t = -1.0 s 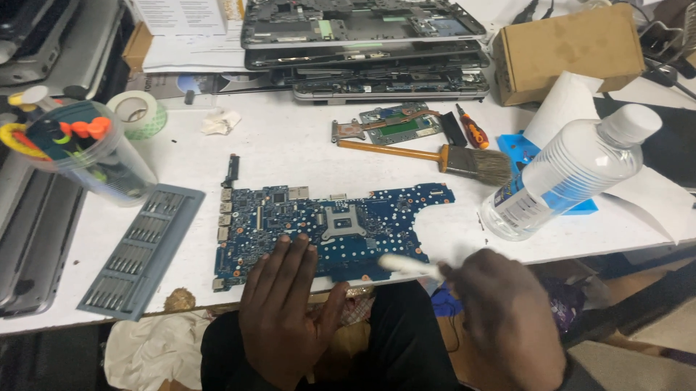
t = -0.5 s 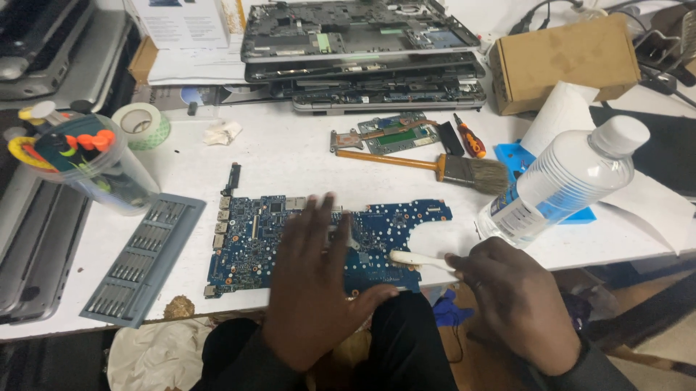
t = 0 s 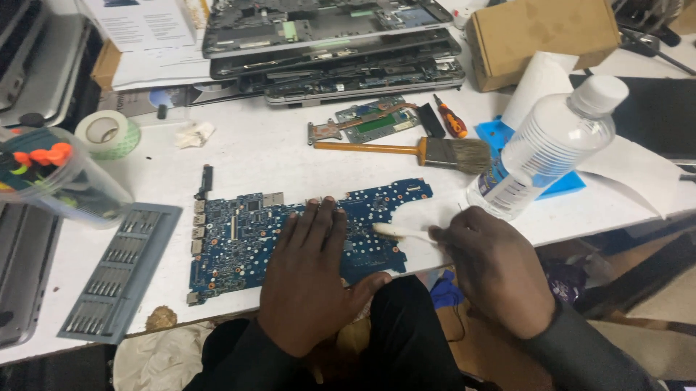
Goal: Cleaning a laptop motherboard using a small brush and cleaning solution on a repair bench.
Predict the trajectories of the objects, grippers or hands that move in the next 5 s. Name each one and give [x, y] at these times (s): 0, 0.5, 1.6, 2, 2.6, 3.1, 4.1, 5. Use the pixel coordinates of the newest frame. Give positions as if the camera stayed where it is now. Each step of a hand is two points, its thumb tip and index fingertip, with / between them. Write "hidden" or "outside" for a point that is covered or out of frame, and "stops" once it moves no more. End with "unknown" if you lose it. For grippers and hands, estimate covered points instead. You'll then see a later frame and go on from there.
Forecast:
white toothbrush: [418, 234] [414, 237] [400, 235] [394, 221] [455, 219] [506, 218] [449, 240] [428, 227]
clear plastic bottle: [542, 150] [542, 150] [542, 150] [542, 150] [542, 150] [490, 187] [430, 202] [407, 189]
left hand: [385, 278]/[342, 211] [387, 278]/[343, 212] [389, 274]/[335, 197] [394, 281]/[320, 191] [369, 278]/[329, 212] [367, 276]/[334, 228] [366, 266]/[335, 226] [371, 271]/[338, 226]
right hand: [445, 258]/[425, 242] [454, 282]/[430, 244] [443, 268]/[418, 241] [428, 244]/[406, 229] [599, 219]/[582, 188] [504, 222]/[478, 151] [472, 215]/[434, 171] [462, 192]/[428, 167]

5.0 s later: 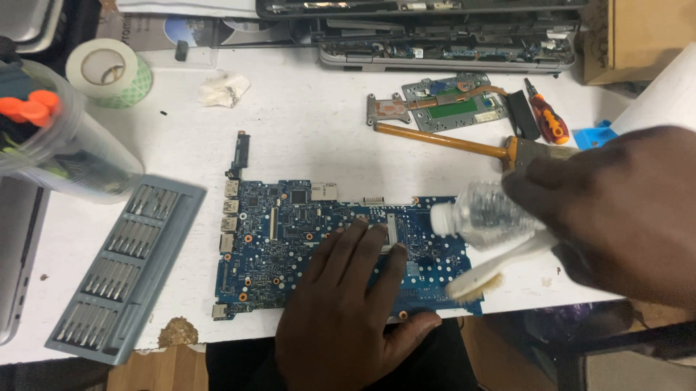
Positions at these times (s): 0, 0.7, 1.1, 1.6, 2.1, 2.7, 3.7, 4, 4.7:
white toothbrush: [509, 261] [583, 286] outside [535, 305] [455, 264] [442, 259] [437, 254] [448, 239] [498, 229]
clear plastic bottle: [498, 214] [566, 256] outside outside stops
left hand: [444, 317]/[403, 248] [436, 320]/[402, 254] [434, 319]/[402, 254] [432, 323]/[402, 254] [435, 323]/[402, 251] [437, 321]/[401, 253] [429, 320]/[402, 249] stops
right hand: [564, 226]/[525, 185] [607, 306]/[562, 210] [674, 238]/outside [554, 330]/[539, 291] [488, 286]/[468, 263] [468, 297]/[452, 260] [472, 295]/[458, 261] [469, 276]/[456, 249] [510, 265]/[503, 267]

